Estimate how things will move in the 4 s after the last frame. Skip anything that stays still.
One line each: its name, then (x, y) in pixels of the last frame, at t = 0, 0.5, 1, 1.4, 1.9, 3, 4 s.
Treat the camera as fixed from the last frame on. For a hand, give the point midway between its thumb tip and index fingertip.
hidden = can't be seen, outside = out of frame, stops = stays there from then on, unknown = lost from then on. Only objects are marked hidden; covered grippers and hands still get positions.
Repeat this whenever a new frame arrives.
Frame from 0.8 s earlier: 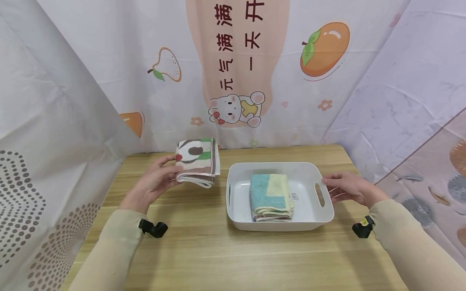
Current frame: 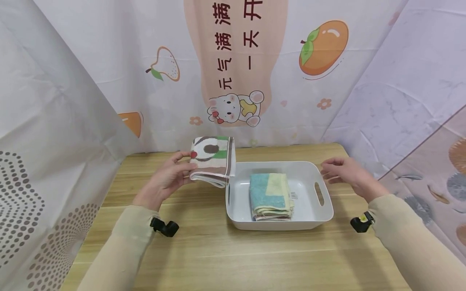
folded white towel with brown and green pattern: (212, 159) (225, 162) (243, 170) (250, 175) (254, 182) (255, 185) (258, 188)
left hand: (193, 161) (207, 162) (224, 168) (231, 171) (238, 176) (238, 179) (246, 175)
right hand: (323, 165) (300, 157) (280, 154) (271, 156) (266, 164) (269, 171) (267, 164)

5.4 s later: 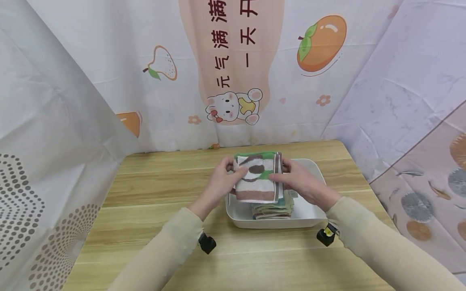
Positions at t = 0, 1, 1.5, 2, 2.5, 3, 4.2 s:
folded white towel with brown and green pattern: (258, 177) (268, 181) (273, 186) (272, 189) stops
left hand: (242, 167) (250, 170) (257, 176) (256, 179) stops
right hand: (268, 169) (278, 171) (284, 179) (285, 183) (285, 185) stops

